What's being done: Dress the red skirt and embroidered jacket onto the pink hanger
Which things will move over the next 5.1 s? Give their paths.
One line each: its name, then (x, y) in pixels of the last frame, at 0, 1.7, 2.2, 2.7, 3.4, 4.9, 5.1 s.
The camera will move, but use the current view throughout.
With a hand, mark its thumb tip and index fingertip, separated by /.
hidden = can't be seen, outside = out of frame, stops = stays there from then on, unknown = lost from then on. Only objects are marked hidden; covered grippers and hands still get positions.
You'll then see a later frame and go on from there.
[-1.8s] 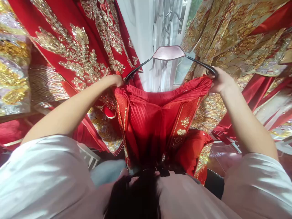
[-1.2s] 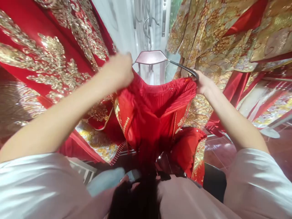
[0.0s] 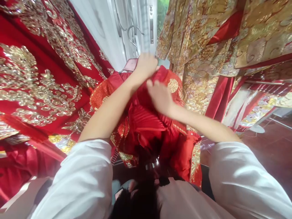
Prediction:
red pleated skirt: (144, 116) (143, 115) (143, 114) (143, 113) (147, 112) stops
pink hanger: (132, 64) (138, 65) stops
left hand: (159, 67)/(158, 66) (112, 75)/(109, 85) unknown
right hand: (155, 86)/(149, 86) (165, 75)/(165, 74) unknown

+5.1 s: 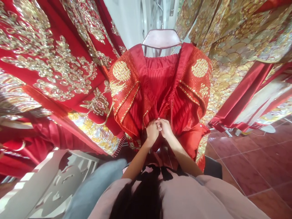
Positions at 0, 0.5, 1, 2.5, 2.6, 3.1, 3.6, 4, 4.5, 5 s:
red pleated skirt: (160, 97) (160, 99) (161, 97) (160, 97) (159, 95) (157, 99) (162, 104) (161, 103) (167, 104) (163, 104)
left hand: (157, 123)/(158, 123) (158, 126)/(158, 126) (157, 129)/(158, 129) (159, 112)/(161, 115) (159, 113)/(160, 117) (155, 103)/(151, 109) (116, 60)/(113, 67) (125, 70)/(123, 69) (166, 55)/(161, 71) (160, 71)/(160, 73)
right hand: (157, 118)/(157, 121) (159, 105)/(157, 110) (156, 103)/(159, 110) (157, 111)/(165, 102) (158, 111)/(165, 105) (181, 96)/(177, 101) unknown

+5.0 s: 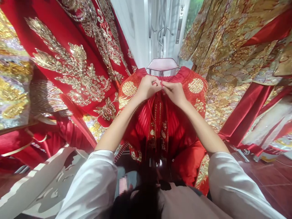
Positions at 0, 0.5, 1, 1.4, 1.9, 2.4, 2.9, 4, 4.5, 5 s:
red pleated skirt: (161, 116) (155, 113) (158, 115) (161, 113) (165, 116) (163, 113) (158, 111) (159, 116) (158, 105) (158, 105)
red and gold embroidered jacket: (193, 165) (193, 165) (193, 165) (193, 165) (193, 165) (193, 165) (193, 165) (193, 165) (194, 166) (197, 173)
left hand: (159, 88)/(159, 90) (146, 86)/(147, 87) (152, 83)/(150, 86) (147, 81)/(148, 75) (137, 72)/(137, 76) (137, 69)/(131, 79) (141, 73)/(135, 82) (158, 106)/(155, 107) (186, 166)/(181, 170) (179, 183)/(173, 182)
right hand: (163, 88)/(157, 88) (177, 89)/(177, 90) (173, 79)/(176, 82) (190, 76)/(190, 73) (210, 78)/(196, 84) (190, 69)/(188, 77) (186, 74)/(187, 76) (167, 102)/(166, 91) (203, 145)/(209, 143) (202, 156)/(203, 158)

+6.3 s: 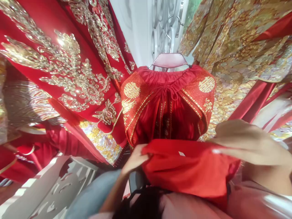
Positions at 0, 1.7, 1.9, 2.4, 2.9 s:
red and gold embroidered jacket: (187, 167) (77, 124) (83, 120) (96, 124) (102, 112)
left hand: (152, 158)/(152, 156) (132, 74)/(132, 75) (135, 76)/(135, 75) (117, 77)/(111, 74) (111, 53)/(109, 52)

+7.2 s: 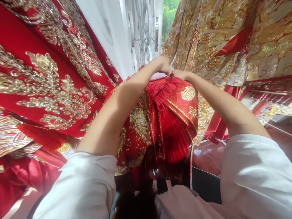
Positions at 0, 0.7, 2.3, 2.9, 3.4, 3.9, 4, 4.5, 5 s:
red and gold embroidered jacket: (133, 128) (139, 126) (151, 118) (153, 121) (152, 120) (153, 117) (153, 117) (152, 116) (151, 109)

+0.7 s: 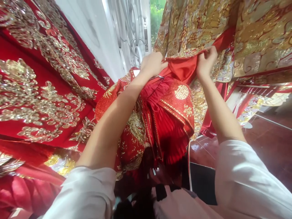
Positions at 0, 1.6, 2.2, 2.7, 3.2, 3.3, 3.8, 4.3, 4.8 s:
red and gold embroidered jacket: (135, 128) (146, 119) (148, 122) (147, 121) (147, 119) (147, 118) (146, 117) (145, 110) (146, 114)

